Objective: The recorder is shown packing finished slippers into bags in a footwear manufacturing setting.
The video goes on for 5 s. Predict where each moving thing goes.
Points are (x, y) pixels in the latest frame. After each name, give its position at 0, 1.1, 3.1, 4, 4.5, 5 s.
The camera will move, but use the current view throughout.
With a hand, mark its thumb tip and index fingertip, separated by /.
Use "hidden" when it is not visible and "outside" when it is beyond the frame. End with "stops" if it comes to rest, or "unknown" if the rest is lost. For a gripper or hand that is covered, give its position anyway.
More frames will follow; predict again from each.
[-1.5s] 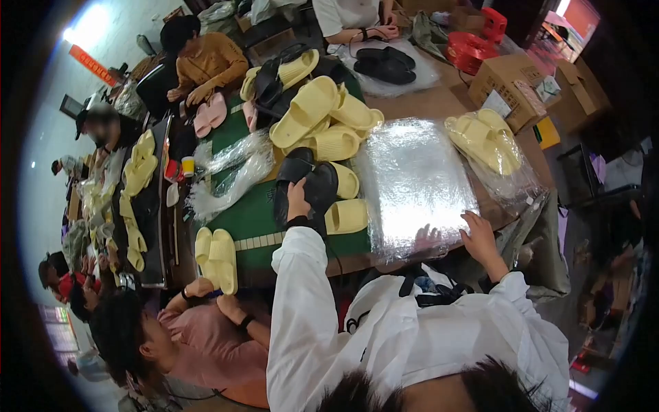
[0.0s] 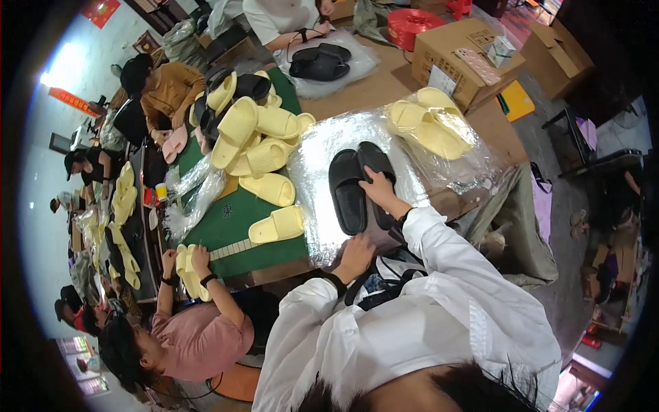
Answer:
pair of black slippers: (362, 187) (406, 234) (400, 222) (391, 211) (380, 189) (358, 172)
clear plastic bag: (345, 175) (349, 183) (344, 185) (343, 188) (353, 178) (367, 186)
left hand: (370, 254)/(372, 244) (350, 237)/(356, 225) (355, 212)/(362, 195) (350, 210)/(356, 195) (364, 234)/(376, 222) (325, 159)/(333, 155)
right hand: (361, 182)/(365, 168) (420, 238)/(414, 226) (396, 237)/(400, 228) (386, 226)/(390, 219) (370, 215)/(377, 200) (348, 180)/(346, 161)

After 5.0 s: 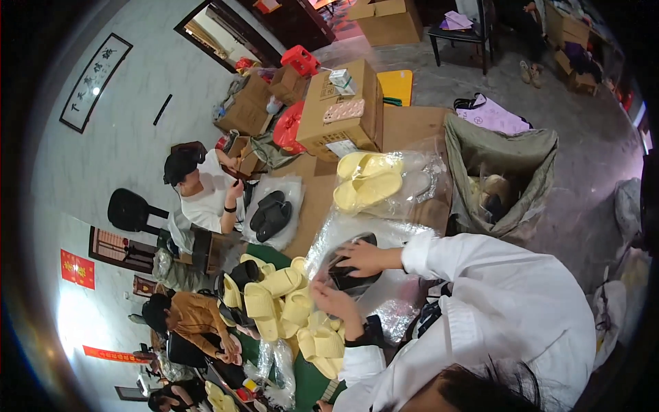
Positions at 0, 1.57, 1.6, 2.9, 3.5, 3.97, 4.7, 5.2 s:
pair of black slippers: (354, 264) (381, 273) (379, 274) (371, 204) (407, 208) (411, 214) (417, 220) (445, 205)
clear plastic bag: (360, 270) (380, 270) (379, 272) (379, 203) (407, 202) (414, 207) (419, 214) (446, 202)
left hand: (319, 282)/(322, 274) (409, 273)/(414, 274) (409, 274)/(414, 275) (419, 279)/(407, 261) (418, 286)/(406, 270) (411, 279)/(406, 270) (422, 299)/(422, 294) (402, 309)/(400, 302)
right hand: (353, 275)/(340, 265) (398, 249)/(402, 249) (393, 250)/(396, 247) (405, 178)/(408, 182) (423, 153)/(424, 155) (419, 159)/(423, 155) (419, 164)/(424, 158) (429, 150)/(427, 148)

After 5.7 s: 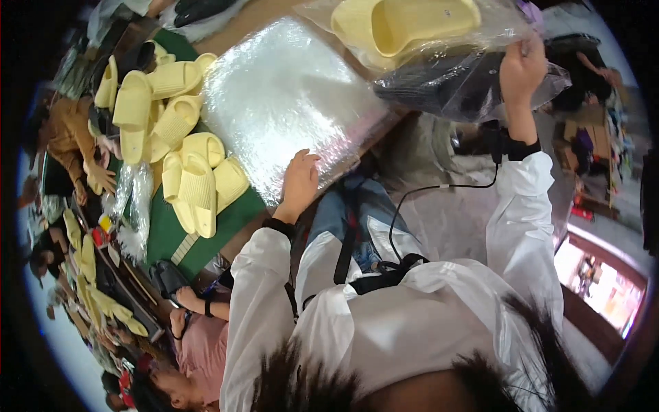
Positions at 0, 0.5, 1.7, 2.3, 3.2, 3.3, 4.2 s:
pair of black slippers: (448, 87) (530, 198) (502, 171) (467, 150) (425, 155) (433, 155) (445, 162)
clear plastic bag: (463, 87) (536, 200) (507, 179) (473, 164) (430, 162) (438, 162) (445, 162)
bagged yellow slippers: (407, 25) (564, 124) (539, 142) (499, 125) (447, 123) (456, 122) (455, 133)
green woven sack: (432, 149) (432, 149) (477, 119) (484, 123) (486, 113) (490, 117) (489, 119)
left hand: (313, 168)/(317, 159) (394, 165)/(397, 148) (445, 198)/(441, 196) (419, 169)/(418, 168) (426, 171)/(430, 171) (424, 171)/(432, 171) (436, 188)/(445, 197)
right hand: (514, 33)/(516, 27) (618, 201)/(621, 195) (540, 203)/(546, 199) (487, 200)/(487, 188) (455, 173)/(451, 171) (460, 160)/(455, 158) (470, 144)/(470, 141)

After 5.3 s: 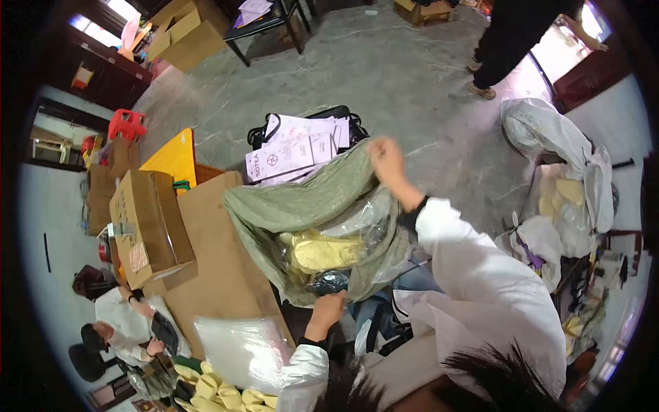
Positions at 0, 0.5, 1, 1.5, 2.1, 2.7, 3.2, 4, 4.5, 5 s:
green woven sack: (319, 227) (323, 227) (307, 234) (296, 243) (280, 256) (284, 279) (316, 249) (320, 269) (311, 270) (312, 259)
left hand: (340, 302)/(343, 295) (357, 309)/(359, 300) (326, 286)/(318, 287) (325, 298)/(321, 295) (319, 304)/(320, 297) (318, 316)/(330, 315) (311, 310)/(315, 302) (310, 321)/(309, 310) (317, 324)/(316, 315) (324, 329)/(327, 320)
right hand: (369, 147)/(374, 145) (371, 134)/(378, 137) (358, 155)/(364, 139) (232, 192)/(240, 183) (237, 193)/(229, 189) (284, 237)/(274, 221) (395, 229)/(403, 233) (412, 204)/(421, 206) (312, 205)/(308, 187) (308, 181)/(309, 174)

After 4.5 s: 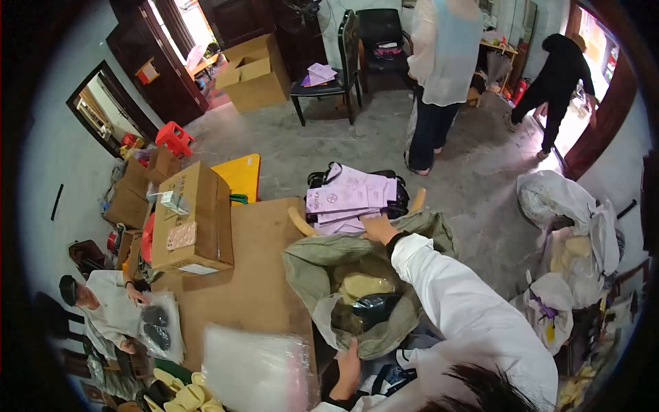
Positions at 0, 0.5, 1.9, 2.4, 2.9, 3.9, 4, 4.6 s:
green woven sack: (362, 283) (366, 272) (379, 265) (389, 276) (378, 278) stops
left hand: (354, 341)/(352, 336) (358, 349)/(361, 343) (357, 348)/(346, 336) (354, 343)/(354, 338) (356, 368)/(355, 365) (274, 373)/(263, 368) (276, 373)/(264, 368) (287, 403)/(272, 400)
right hand: (364, 238)/(363, 222) (366, 215)/(367, 210) (403, 306)/(391, 295) (428, 295)/(426, 291) (401, 328)/(390, 325) (327, 399)/(326, 396) (326, 400)/(326, 396) (302, 384)/(287, 379)

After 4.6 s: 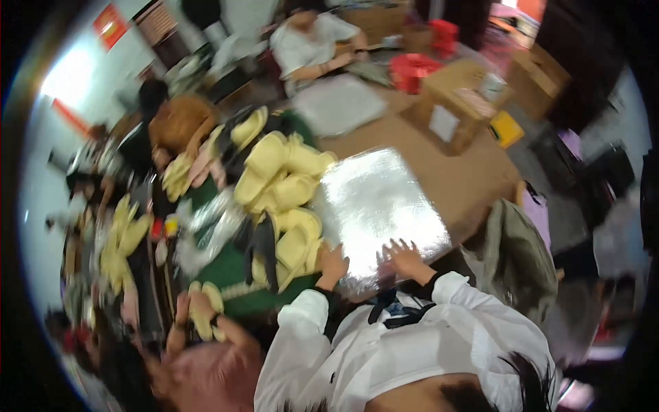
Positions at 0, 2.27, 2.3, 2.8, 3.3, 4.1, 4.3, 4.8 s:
black slipper: (266, 249) (266, 249) (266, 249) (266, 249) (266, 249) (396, 223) (401, 219) (403, 216)
black slipper: (247, 245) hidden hidden hidden hidden (371, 215) (385, 230) (379, 235)
left hand: (348, 259)/(341, 243) (370, 210)/(370, 201) (374, 211)/(374, 201) (375, 230)/(375, 220) (368, 240)/(367, 230) (381, 245)/(378, 235) (362, 259)/(358, 249) (373, 278)/(375, 265)
right hand: (389, 263)/(387, 248) (398, 279)/(398, 275) (401, 280)/(401, 277) (409, 281)/(414, 274) (409, 279)/(414, 272) (414, 265)/(416, 260) (417, 255)/(417, 249) (377, 235)/(378, 230)

